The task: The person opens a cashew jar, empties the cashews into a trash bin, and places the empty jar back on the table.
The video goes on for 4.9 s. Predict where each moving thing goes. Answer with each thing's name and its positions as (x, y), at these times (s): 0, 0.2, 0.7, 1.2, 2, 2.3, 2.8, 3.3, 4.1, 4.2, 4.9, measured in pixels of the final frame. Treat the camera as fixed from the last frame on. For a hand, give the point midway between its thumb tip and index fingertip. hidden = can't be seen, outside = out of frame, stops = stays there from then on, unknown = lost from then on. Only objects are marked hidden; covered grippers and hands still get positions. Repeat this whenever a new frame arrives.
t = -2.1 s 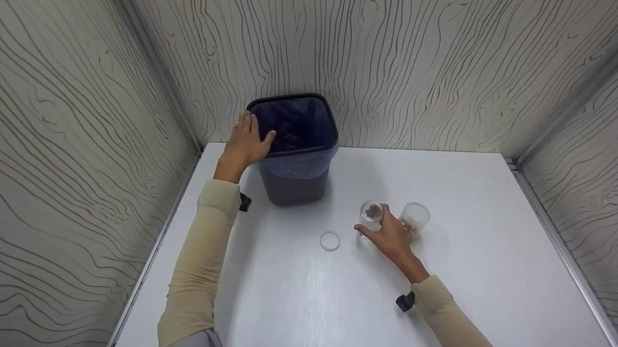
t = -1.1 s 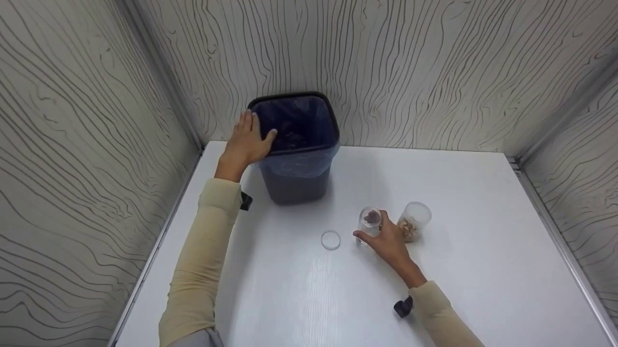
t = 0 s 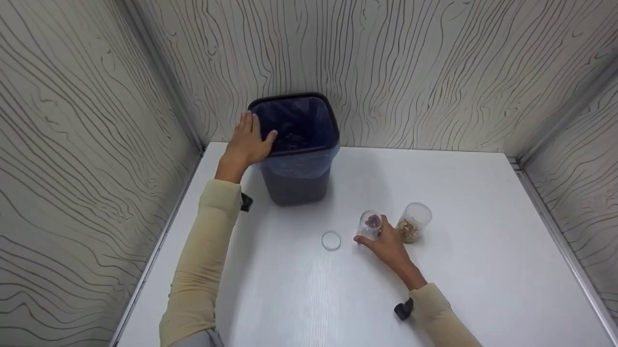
right hand: (372, 235) (371, 235) (370, 236) (372, 237) (375, 237) (377, 234) (381, 229) (387, 220) (399, 214) (400, 213) (413, 210)

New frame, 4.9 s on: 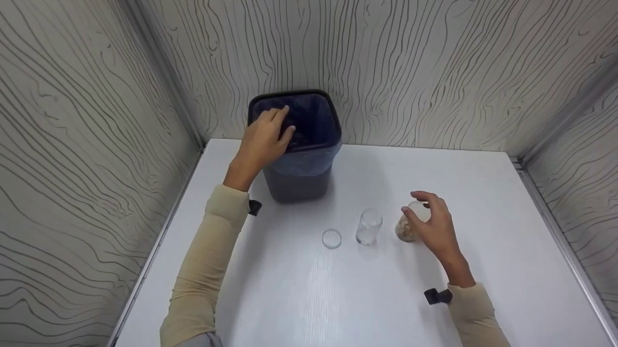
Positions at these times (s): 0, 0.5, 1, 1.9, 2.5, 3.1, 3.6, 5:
clear jar of cashews: (411, 223) (411, 223) (411, 223) (413, 221) (414, 221) (414, 221) (413, 220) (408, 204)
larger clear jar lid: (419, 211) (419, 211) (419, 211) (420, 212) (419, 212) (419, 212) (417, 212) (406, 198)
left hand: (299, 126) (315, 130) (333, 136) (369, 153) (382, 160) (389, 171) (391, 174) (400, 181)
right hand: (414, 209) (421, 210) (426, 212) (423, 221) (420, 222) (418, 224) (415, 222) (406, 209)

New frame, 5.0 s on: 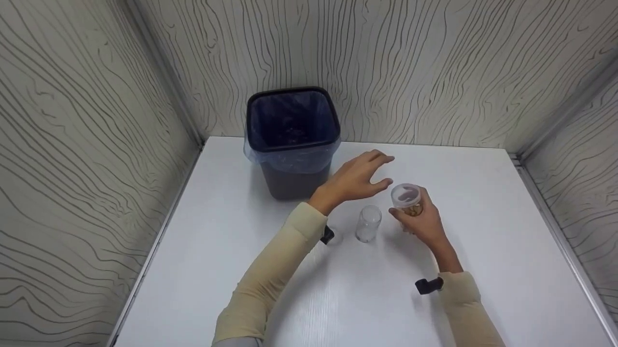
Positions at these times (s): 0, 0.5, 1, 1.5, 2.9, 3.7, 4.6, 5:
clear jar of cashews: (408, 200) (404, 196) (396, 193) (393, 192) (387, 192) (381, 189) stops
larger clear jar lid: (406, 195) (401, 191) (392, 188) (388, 188) (383, 187) (378, 184) stops
left hand: (399, 178) (408, 185) (408, 191) (404, 193) (401, 196) (395, 191) (389, 185) (392, 183)
right hand: (405, 206) (399, 203) (393, 200) (390, 198) (386, 199) (383, 195) stops

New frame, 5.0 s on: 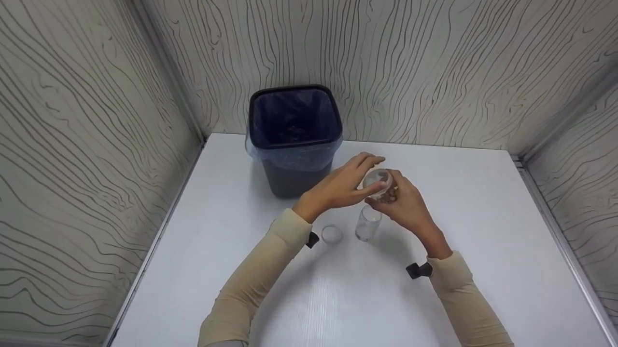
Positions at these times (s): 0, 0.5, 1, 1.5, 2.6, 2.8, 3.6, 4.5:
larger clear jar lid: (378, 181) (374, 185) (371, 185) (369, 185) stops
left hand: (393, 181) (384, 197) (376, 199) (379, 197) (382, 184) (381, 191) (372, 199) (376, 193)

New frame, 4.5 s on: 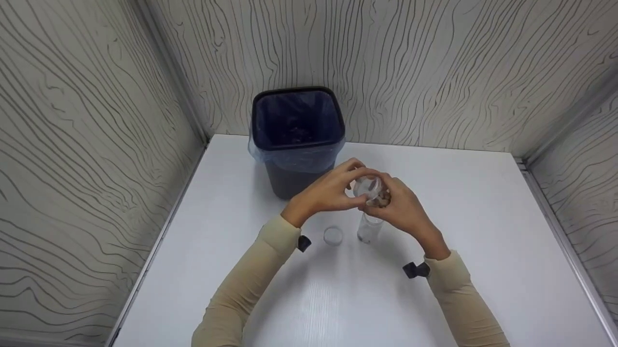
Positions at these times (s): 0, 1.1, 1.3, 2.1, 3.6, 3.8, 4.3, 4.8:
larger clear jar lid: (368, 188) (368, 188) (368, 187) (369, 188) (367, 187) (365, 187) (361, 187) (354, 188)
left hand: (379, 195) (375, 197) (371, 201) (372, 204) (373, 195) (370, 193) (364, 196) (359, 197)

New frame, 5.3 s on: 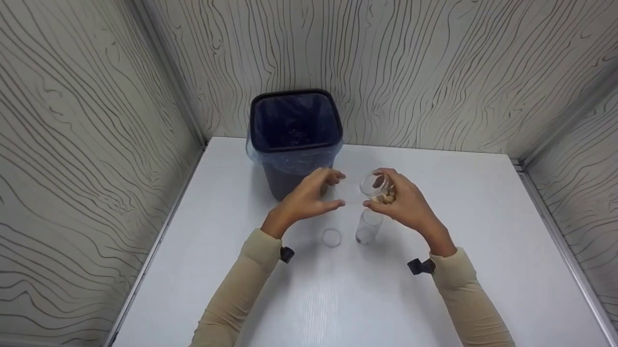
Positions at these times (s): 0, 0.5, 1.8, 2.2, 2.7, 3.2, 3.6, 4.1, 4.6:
clear jar of cashews: (378, 187) (379, 185) (380, 180) (381, 177) (381, 174) (380, 169) (379, 165) (378, 161) (380, 156)
larger clear jar lid: (345, 191) (337, 193) (320, 212) (316, 216) (312, 221) (311, 227) (309, 230) (308, 235) (307, 236)
left hand: (349, 201) (342, 202) (328, 218) (325, 222) (322, 226) (318, 232) (316, 236) (315, 241) (313, 243)
right hand: (375, 197) (376, 195) (378, 190) (379, 187) (379, 184) (380, 179) (378, 176) (377, 171) (379, 166)

